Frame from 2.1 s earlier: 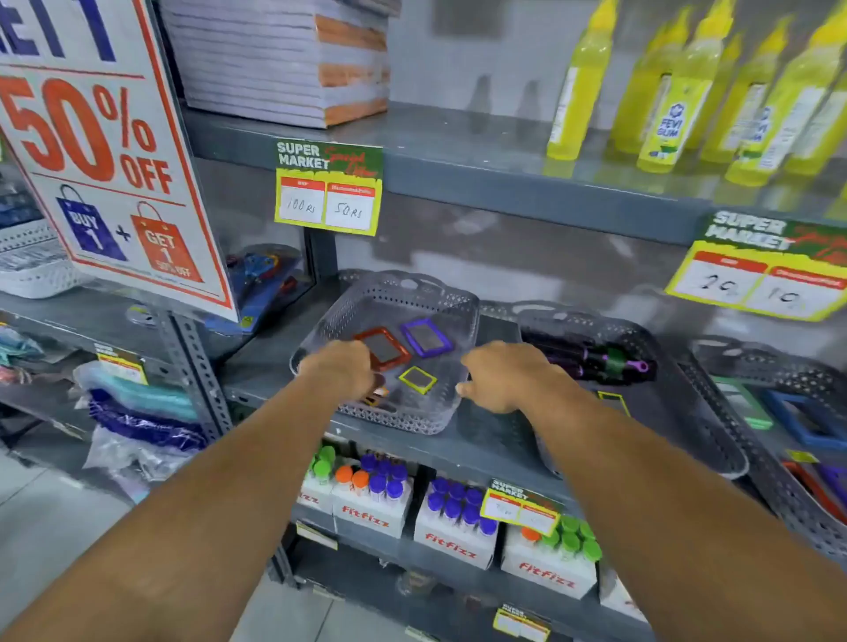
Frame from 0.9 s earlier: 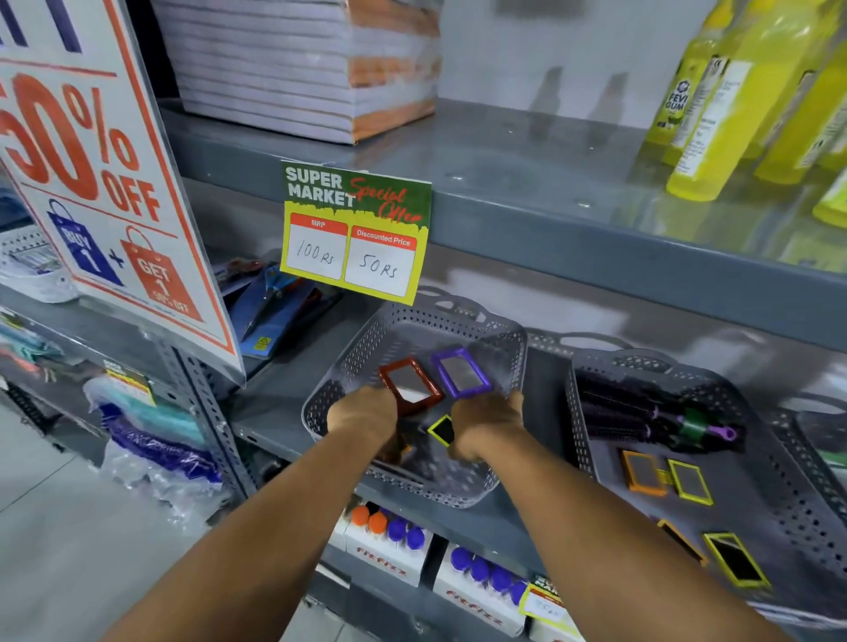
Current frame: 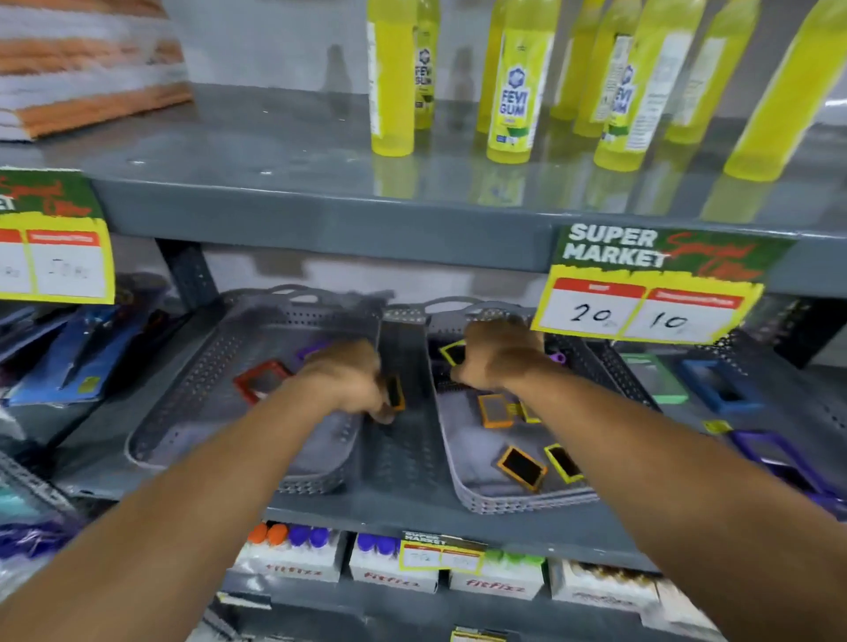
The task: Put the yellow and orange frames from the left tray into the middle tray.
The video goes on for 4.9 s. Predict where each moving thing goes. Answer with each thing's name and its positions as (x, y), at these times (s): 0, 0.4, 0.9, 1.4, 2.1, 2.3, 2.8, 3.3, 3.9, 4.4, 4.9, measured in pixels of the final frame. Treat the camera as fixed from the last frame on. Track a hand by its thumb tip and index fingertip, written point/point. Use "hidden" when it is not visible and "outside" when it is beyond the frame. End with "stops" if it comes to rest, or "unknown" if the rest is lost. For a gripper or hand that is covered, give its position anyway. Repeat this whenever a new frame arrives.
small yellow frame: (455, 353) (504, 399) (563, 455) (564, 458) (562, 458) (559, 459) (562, 456) (555, 455) (558, 455) (557, 456) (551, 455)
small orange frame: (394, 393) (510, 434) (535, 469) (538, 468) (508, 462) (508, 462) (515, 458) (512, 457) (512, 457) (513, 457) (499, 456)
small orange frame: (521, 467) (521, 467) (533, 480) hidden hidden hidden hidden hidden hidden hidden hidden
left hand: (398, 430)/(386, 406) (506, 451)/(486, 427) (522, 465)/(506, 437) (536, 470)/(512, 446) (492, 463)/(490, 448) (494, 465)/(493, 452) (508, 472)/(498, 449) (498, 466)/(495, 444) (498, 461)/(493, 438) (498, 468)/(496, 446) (508, 455)/(497, 430)
right hand: (459, 369)/(469, 346) (567, 423)/(561, 402) (585, 464)/(590, 451) (578, 464)/(571, 440) (584, 462)/(573, 449) (581, 466)/(573, 451) (576, 472)/(587, 453) (561, 479)/(581, 455) (583, 471)/(578, 451) (585, 476)/(562, 442) (577, 463)/(558, 411)

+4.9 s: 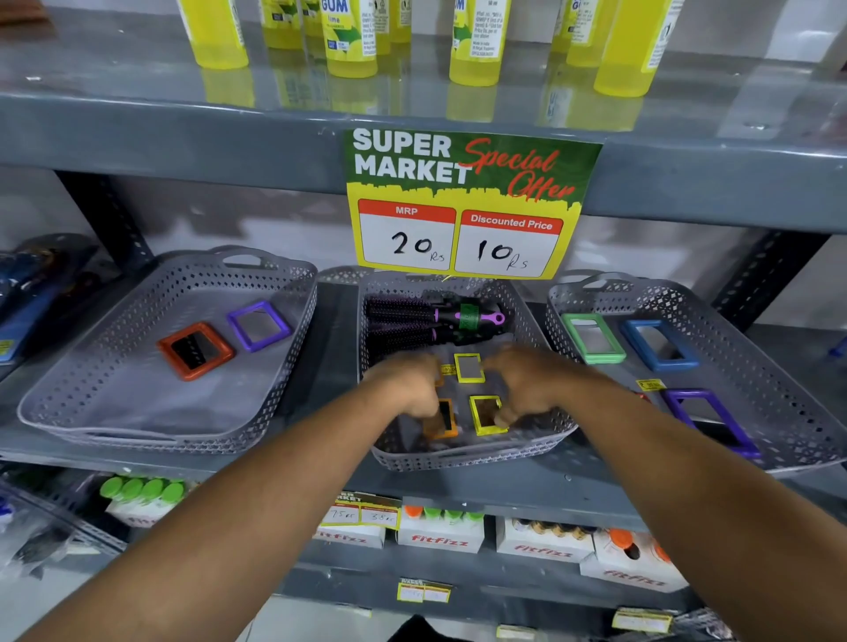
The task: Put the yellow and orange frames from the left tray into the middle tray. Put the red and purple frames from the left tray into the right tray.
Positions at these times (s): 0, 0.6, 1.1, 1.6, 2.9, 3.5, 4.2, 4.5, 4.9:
red frame: (196, 349) (196, 349) (196, 349) (196, 349) (231, 352) (271, 299) (543, 340) (640, 379) (641, 419)
purple frame: (259, 324) (259, 324) (259, 324) hidden (244, 324) (305, 253) (673, 312) (736, 373) (709, 412)
gray perforated plastic tray: (457, 371) (455, 374) (445, 372) (438, 365) stops
left hand: (430, 413)/(424, 389) (357, 357)/(355, 358) (352, 349)/(351, 351) (256, 297)/(238, 271) (197, 385)/(197, 339) (249, 337)/(256, 307) (557, 387)/(546, 347) (661, 432)/(639, 378) (658, 456)/(644, 407)
right hand: (500, 420)/(490, 370) (560, 367)/(551, 356) (554, 382)/(546, 367) (426, 303)/(428, 288) (250, 346)/(266, 331) (316, 285)/(345, 255) (661, 341)/(684, 315) (725, 406)/(753, 371) (711, 449)/(738, 410)

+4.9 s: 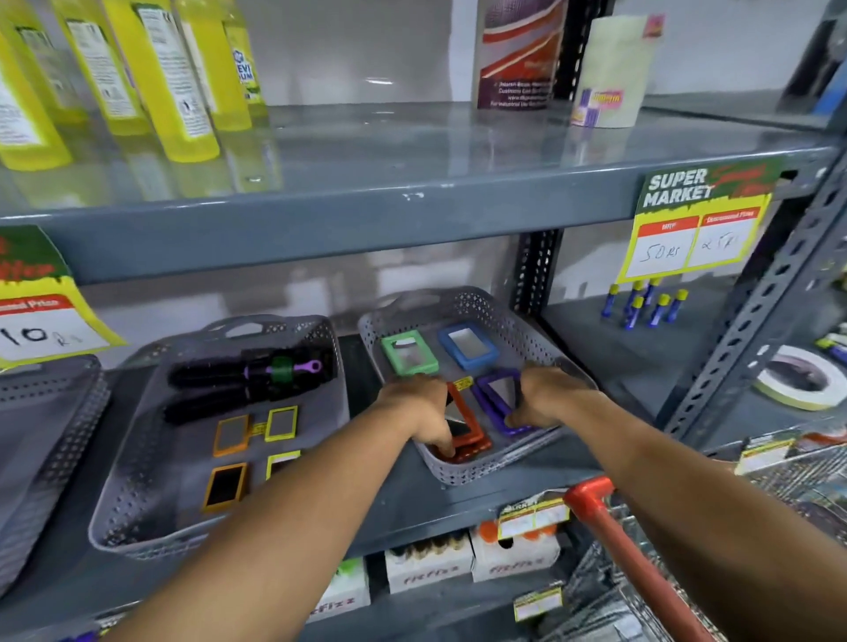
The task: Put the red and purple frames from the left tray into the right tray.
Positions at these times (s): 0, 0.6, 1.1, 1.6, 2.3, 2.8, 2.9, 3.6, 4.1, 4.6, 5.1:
red frame: (459, 418) (465, 424) (465, 426) (467, 424) (463, 427) (462, 427) (463, 428) (454, 426) (439, 426) stops
purple frame: (500, 396) (494, 396) (497, 406) (495, 404) (500, 400) (502, 404) (502, 402) (504, 407) (504, 407) (504, 407) (487, 420)
left hand: (454, 452)/(441, 409) (464, 454)/(447, 422) (458, 448)/(441, 411) (466, 453)/(444, 425) (448, 446)/(441, 413) (446, 450)/(442, 423) (445, 453)/(441, 427) (433, 422)/(419, 392) (376, 384)/(381, 375) (379, 379)/(381, 372) (419, 448)/(423, 432)
right hand: (503, 429)/(524, 386) (508, 437)/(508, 384) (535, 432)/(472, 365) (535, 431)/(474, 366) (526, 430)/(490, 363) (489, 426)/(506, 371) (490, 427)/(506, 377) (523, 364)/(527, 336) (580, 384)/(574, 378) (572, 396)/(565, 379) (516, 439)/(451, 381)

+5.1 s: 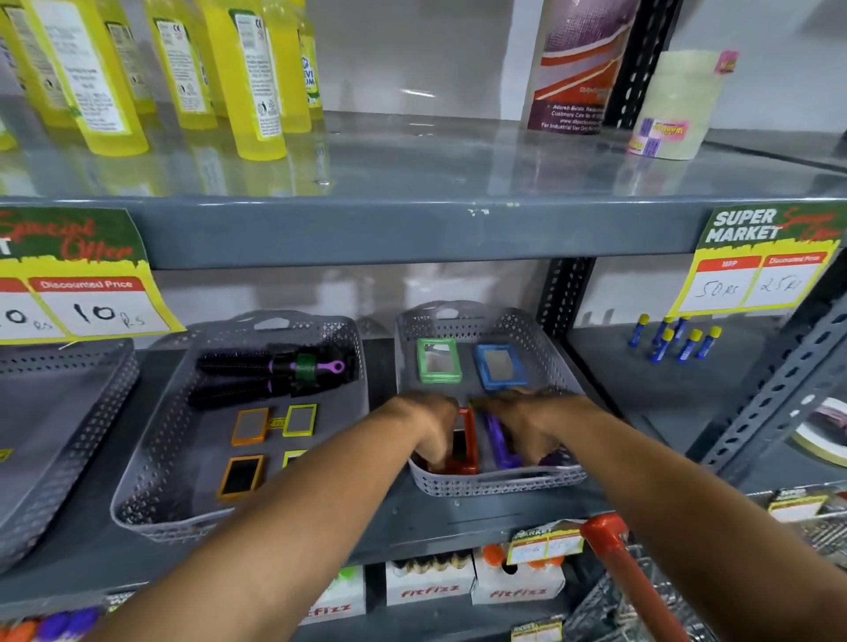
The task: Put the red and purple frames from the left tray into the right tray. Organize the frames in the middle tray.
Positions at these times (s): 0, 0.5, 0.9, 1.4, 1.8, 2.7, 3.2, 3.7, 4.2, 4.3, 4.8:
left hand: (435, 461)/(439, 445) (441, 467)/(441, 442) (460, 455)/(448, 410) (371, 384)/(354, 345) (213, 495)/(229, 452) (199, 489)/(223, 480) (211, 487)/(235, 473) (209, 488)/(235, 468) (220, 483)/(232, 479) (222, 483)/(233, 480) (232, 483)/(240, 476)
right hand: (534, 463)/(471, 396) (533, 476)/(470, 403) (514, 447)/(499, 385) (544, 401)/(557, 353) (460, 412)/(465, 363) (320, 481)/(303, 447) (324, 474)/(306, 455) (317, 480)/(303, 455) (313, 476)/(312, 469) (313, 476)/(311, 472) (303, 483)/(311, 470)

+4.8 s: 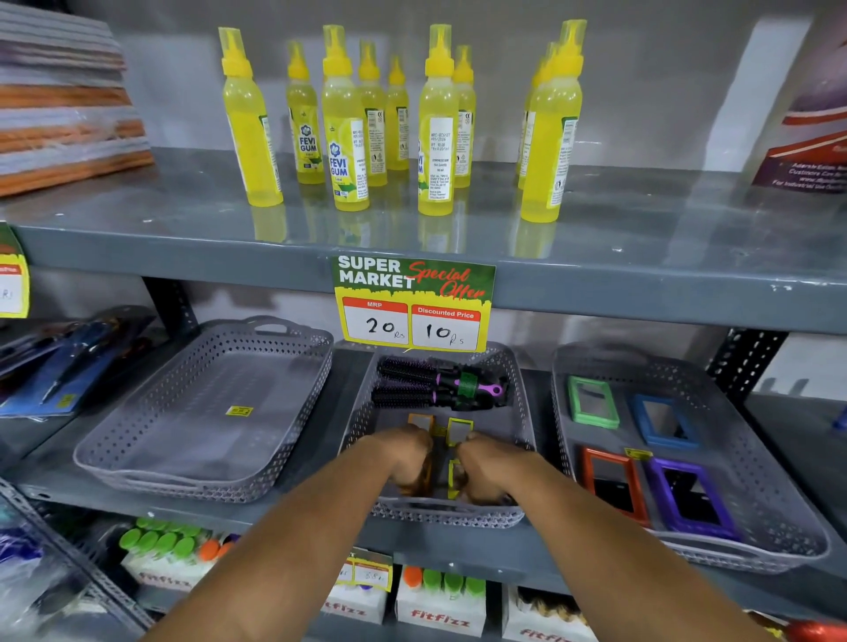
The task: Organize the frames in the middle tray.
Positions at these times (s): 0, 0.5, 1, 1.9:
left hand: (408, 475)/(412, 471) (408, 424)/(415, 418) (410, 440)/(419, 430) (404, 440)/(431, 425)
right hand: (466, 492)/(471, 482) (473, 439)/(474, 424) (468, 422)/(464, 424) (466, 440)/(464, 433)

